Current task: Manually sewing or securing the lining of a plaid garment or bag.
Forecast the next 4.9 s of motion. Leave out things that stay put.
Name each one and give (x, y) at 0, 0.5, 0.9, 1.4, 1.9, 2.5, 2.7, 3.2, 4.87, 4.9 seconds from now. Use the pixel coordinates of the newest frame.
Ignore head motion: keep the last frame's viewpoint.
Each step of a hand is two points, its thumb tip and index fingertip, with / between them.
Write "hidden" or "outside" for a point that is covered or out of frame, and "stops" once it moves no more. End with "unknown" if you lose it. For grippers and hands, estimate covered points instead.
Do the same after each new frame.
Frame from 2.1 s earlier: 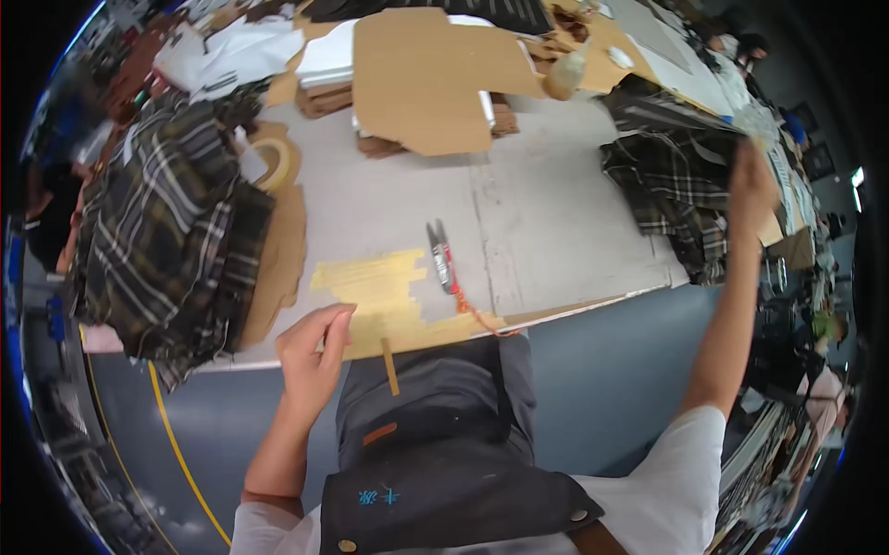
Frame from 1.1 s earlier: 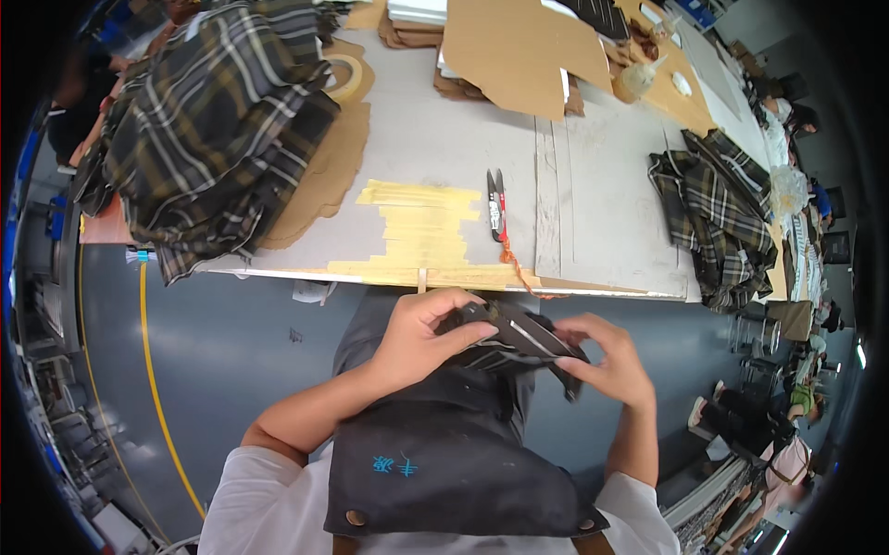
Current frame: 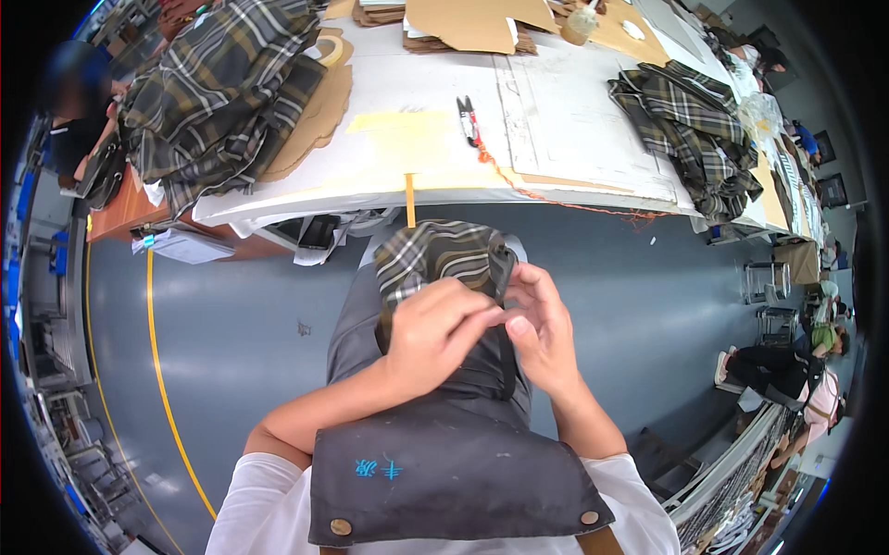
plaid fabric pouch with zipper: (451, 264) (544, 304) (525, 310) (553, 390) (538, 340) (517, 290) (520, 284) (491, 284) (412, 301) (411, 300)
left hand: (487, 315)/(482, 308) (467, 288)/(493, 242) (531, 274)/(533, 274) (563, 347)/(578, 316) (526, 299)/(539, 280) (485, 265)/(490, 252) (446, 248)/(452, 238) (478, 275)/(465, 247) (417, 271)/(430, 273) (416, 269)/(430, 272)
right hand: (486, 326)/(498, 274) (641, 313)/(621, 302) (563, 351)/(604, 255) (603, 353)/(589, 309) (579, 301)/(580, 281) (534, 271)/(537, 262) (574, 263)/(583, 261) (510, 285)/(524, 278) (442, 266)/(441, 259) (440, 262)/(441, 254)

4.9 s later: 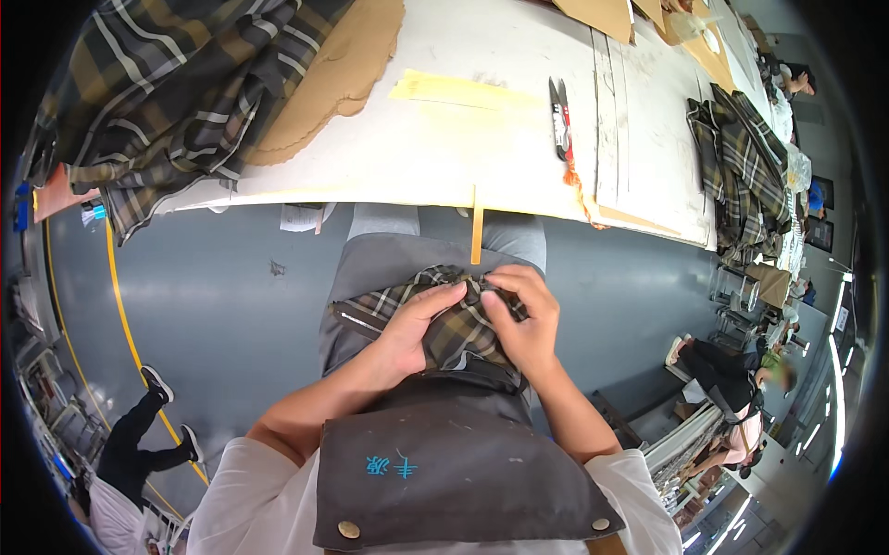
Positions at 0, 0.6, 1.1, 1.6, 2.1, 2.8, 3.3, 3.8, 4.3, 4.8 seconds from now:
plaid fabric pouch with zipper: (451, 326) (455, 312) (458, 316) (452, 311) (457, 306) (467, 280) (463, 288) (452, 292) stops
left hand: (458, 286)/(472, 288) (453, 262)/(472, 266) (458, 271)/(476, 275) (454, 264)/(470, 269) (456, 254)/(472, 260) (471, 214)/(482, 213) (465, 214)/(475, 212) (467, 229)/(474, 211) (472, 226)/(476, 231) (471, 227)/(483, 224)
right hand: (492, 288)/(494, 280) (498, 273)/(497, 270) (501, 281)/(499, 278) (497, 276)/(494, 274) (503, 274)/(498, 271) (486, 288)/(495, 287) (490, 242)/(489, 236) (478, 246)/(482, 239) (475, 256)/(483, 261) (487, 231)/(490, 227)

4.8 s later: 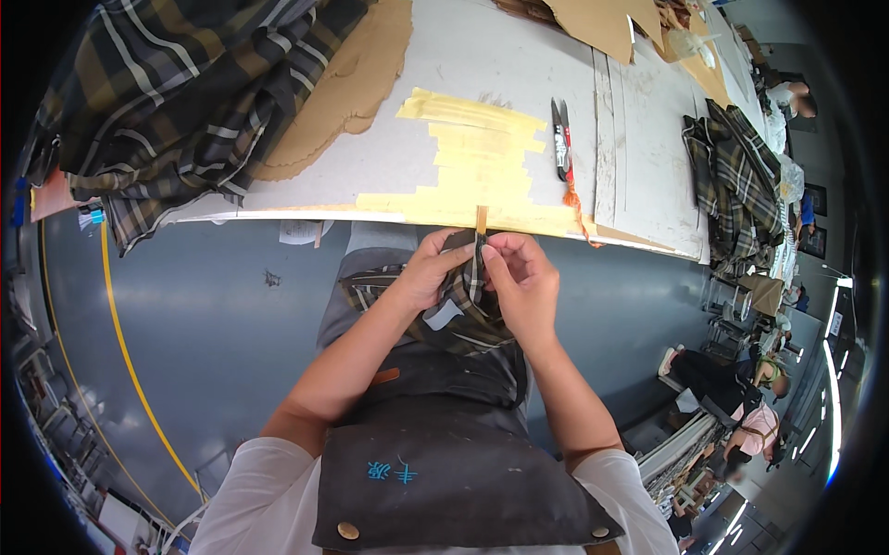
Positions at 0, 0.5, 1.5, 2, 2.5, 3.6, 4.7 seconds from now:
left hand: (472, 245)/(483, 242) (471, 245)/(481, 243) (464, 258)/(456, 251) (463, 256)/(464, 252) (457, 273)/(455, 264) (464, 266)/(463, 260) (458, 256)/(457, 255)
right hand: (488, 250)/(490, 245) (485, 249)/(489, 246) (473, 268)/(482, 249) (478, 261)/(483, 248) (476, 275)/(478, 265) (480, 275)/(489, 269) (482, 263)/(490, 265)

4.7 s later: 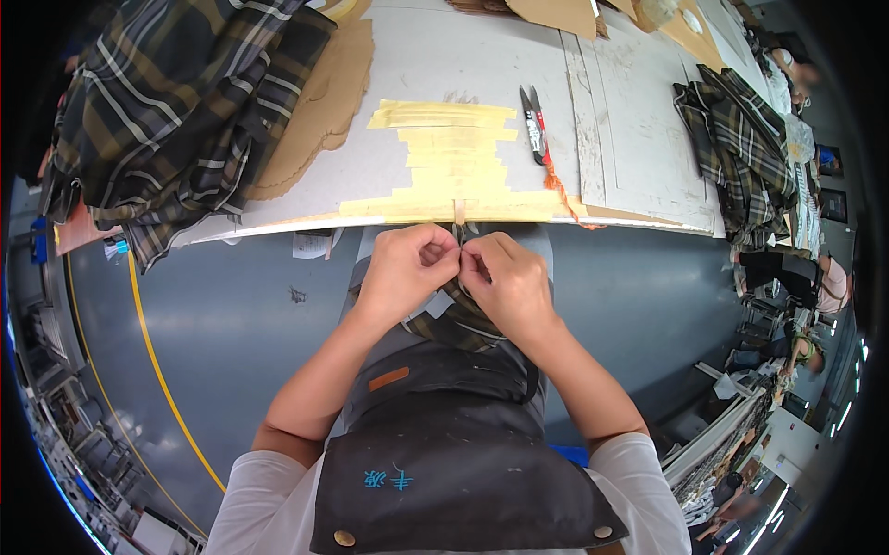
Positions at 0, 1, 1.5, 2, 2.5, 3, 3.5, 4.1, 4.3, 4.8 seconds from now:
left hand: (449, 252)/(448, 252) (450, 246)/(451, 244) (451, 243)/(453, 242) (453, 244)/(454, 242) (429, 256)/(413, 229) (455, 238)/(471, 240) (464, 236)/(470, 250) (462, 235)/(472, 239) stops
right hand: (472, 257)/(478, 258) (470, 246)/(474, 242) (469, 240)/(473, 236) (472, 240)/(477, 232) (467, 254)/(474, 250) (465, 277)/(480, 281) (458, 287)/(478, 297) (470, 263)/(480, 259) (470, 262)/(479, 256) (474, 245)/(481, 250)

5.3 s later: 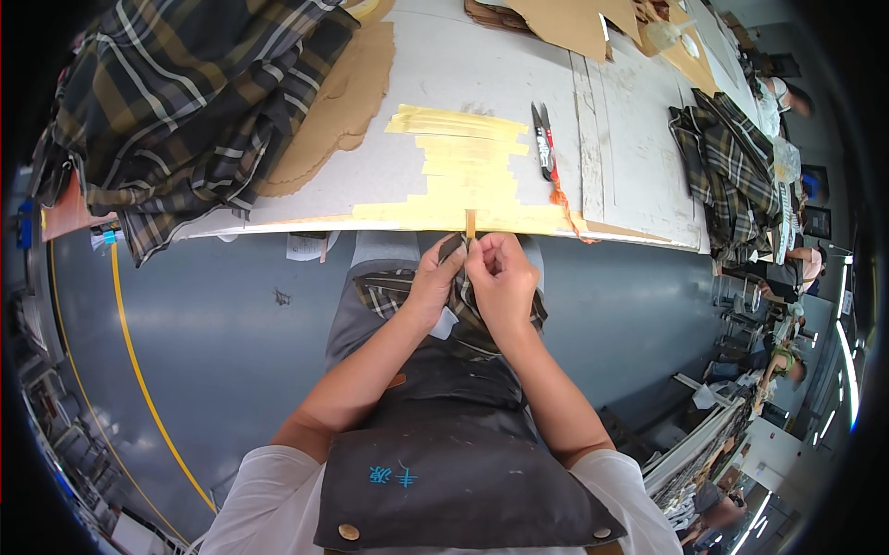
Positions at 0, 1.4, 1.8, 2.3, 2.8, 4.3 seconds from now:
left hand: (464, 246)/(471, 240) (465, 249)/(471, 239) (469, 241)/(479, 237) (481, 243)/(492, 231) (485, 243)/(495, 226) (480, 248)/(491, 237)
right hand: (474, 247)/(479, 245) (455, 259)/(483, 251) (473, 243)/(488, 246) (484, 246)/(505, 251) (485, 244)/(500, 241) (495, 248)/(494, 259)

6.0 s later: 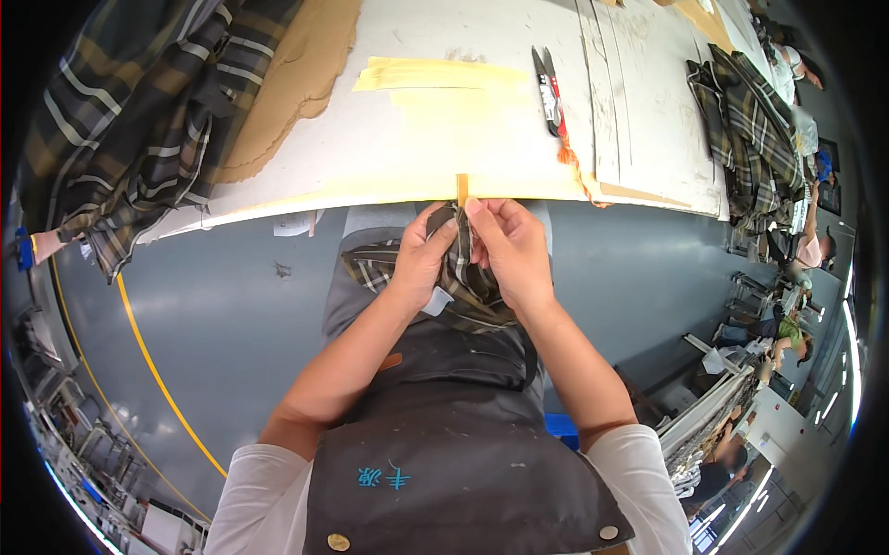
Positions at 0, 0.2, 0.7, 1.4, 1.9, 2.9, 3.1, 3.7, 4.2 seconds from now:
left hand: (455, 220)/(466, 208) (452, 218)/(461, 204) (452, 216)/(459, 205) (467, 212)/(475, 206) (476, 213)/(485, 201) (472, 239)/(482, 234) (468, 234)/(479, 226) (461, 235)/(474, 224) (452, 232)/(465, 220)
right hand: (467, 214)/(469, 213) (465, 228)/(468, 212) (461, 256)/(483, 230) (474, 226)/(490, 231) (480, 233)/(499, 246) (471, 254)/(488, 268) (474, 236)/(487, 246) (464, 217)/(468, 225) (458, 219)/(461, 224)

